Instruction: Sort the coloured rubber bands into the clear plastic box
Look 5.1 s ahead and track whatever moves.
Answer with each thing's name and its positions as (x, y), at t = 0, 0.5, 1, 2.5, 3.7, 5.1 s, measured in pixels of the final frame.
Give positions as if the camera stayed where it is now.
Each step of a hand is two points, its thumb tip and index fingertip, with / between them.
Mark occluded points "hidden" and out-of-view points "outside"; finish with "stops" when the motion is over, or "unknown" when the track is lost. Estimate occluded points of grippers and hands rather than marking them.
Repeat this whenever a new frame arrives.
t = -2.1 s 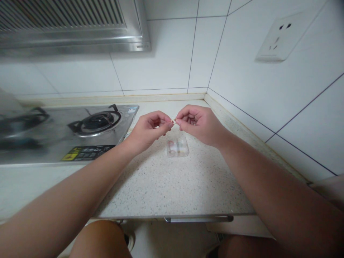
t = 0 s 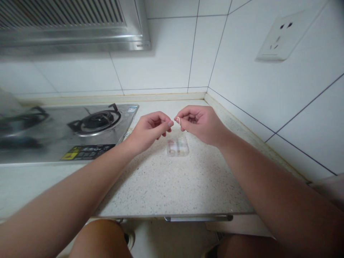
right hand: (176, 121)/(176, 123) (179, 118)/(176, 120) (179, 117)/(176, 120) (174, 121)/(176, 121) (173, 122)/(181, 120) (178, 113)/(178, 117)

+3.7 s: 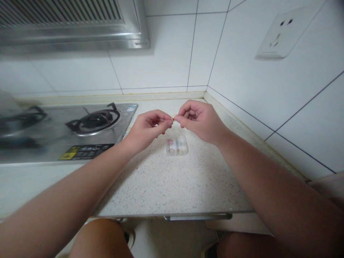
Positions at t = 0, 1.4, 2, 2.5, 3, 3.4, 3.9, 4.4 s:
pale yellow rubber band: (173, 118) (182, 114) (182, 114) (183, 113) (184, 134) (182, 143) (180, 151) (180, 151)
left hand: (175, 123)/(172, 122) (174, 126)/(173, 125) (174, 126)/(173, 126) (174, 126)/(173, 126) (169, 126)/(169, 128) (168, 133)/(167, 136) stops
right hand: (172, 121)/(180, 119) (177, 112)/(177, 116) (179, 112)/(176, 115) (181, 111)/(178, 115) (187, 132)/(185, 136) (187, 140)/(185, 144) (185, 147)/(186, 152) (182, 141)/(187, 146)

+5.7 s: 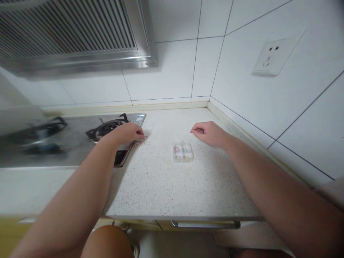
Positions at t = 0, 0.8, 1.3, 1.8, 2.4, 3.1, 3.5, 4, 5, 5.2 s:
cream rubber band: hidden hidden hidden hidden (149, 136) (172, 139) (179, 137) stops
left hand: (144, 137)/(142, 138) (144, 139)/(142, 140) (146, 136)/(144, 136) (146, 134)/(145, 135) (147, 134)/(146, 134) (172, 136)/(171, 139) (179, 135)/(176, 136) stops
right hand: (193, 132)/(192, 135) (192, 134)/(191, 136) (193, 135)/(191, 137) (193, 135)/(191, 137) (192, 136)/(190, 138) (190, 136)/(188, 138) (186, 133)/(184, 135) (183, 135)/(181, 136) stops

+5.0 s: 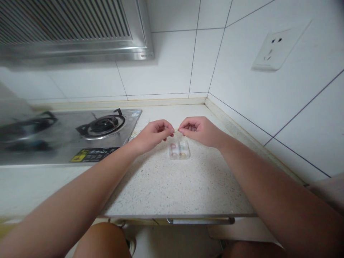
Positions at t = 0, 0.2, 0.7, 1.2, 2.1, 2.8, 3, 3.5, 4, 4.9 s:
left hand: (175, 130)/(173, 132) (175, 130)/(173, 132) (175, 130)/(173, 132) (175, 131)/(174, 135) (177, 132)/(174, 139) (175, 131)/(174, 138) stops
right hand: (179, 131)/(179, 132) (179, 131)/(179, 132) (179, 132)/(180, 133) (179, 131)/(179, 133) (178, 135)/(178, 135) (178, 137)/(178, 137) (178, 138)/(178, 137) (178, 138)/(178, 139) (178, 139)/(177, 139) (177, 133)/(179, 135)

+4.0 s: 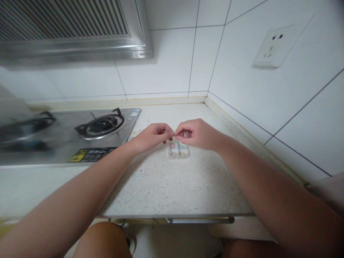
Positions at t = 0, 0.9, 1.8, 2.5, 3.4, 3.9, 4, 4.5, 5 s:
right hand: (177, 138)/(177, 139) (176, 133)/(178, 134) (176, 134)/(178, 135) (176, 133)/(178, 133) (177, 132)/(178, 134) (175, 133)/(178, 132) (175, 133)/(179, 133) (175, 132)/(178, 131) (177, 128)/(179, 131)

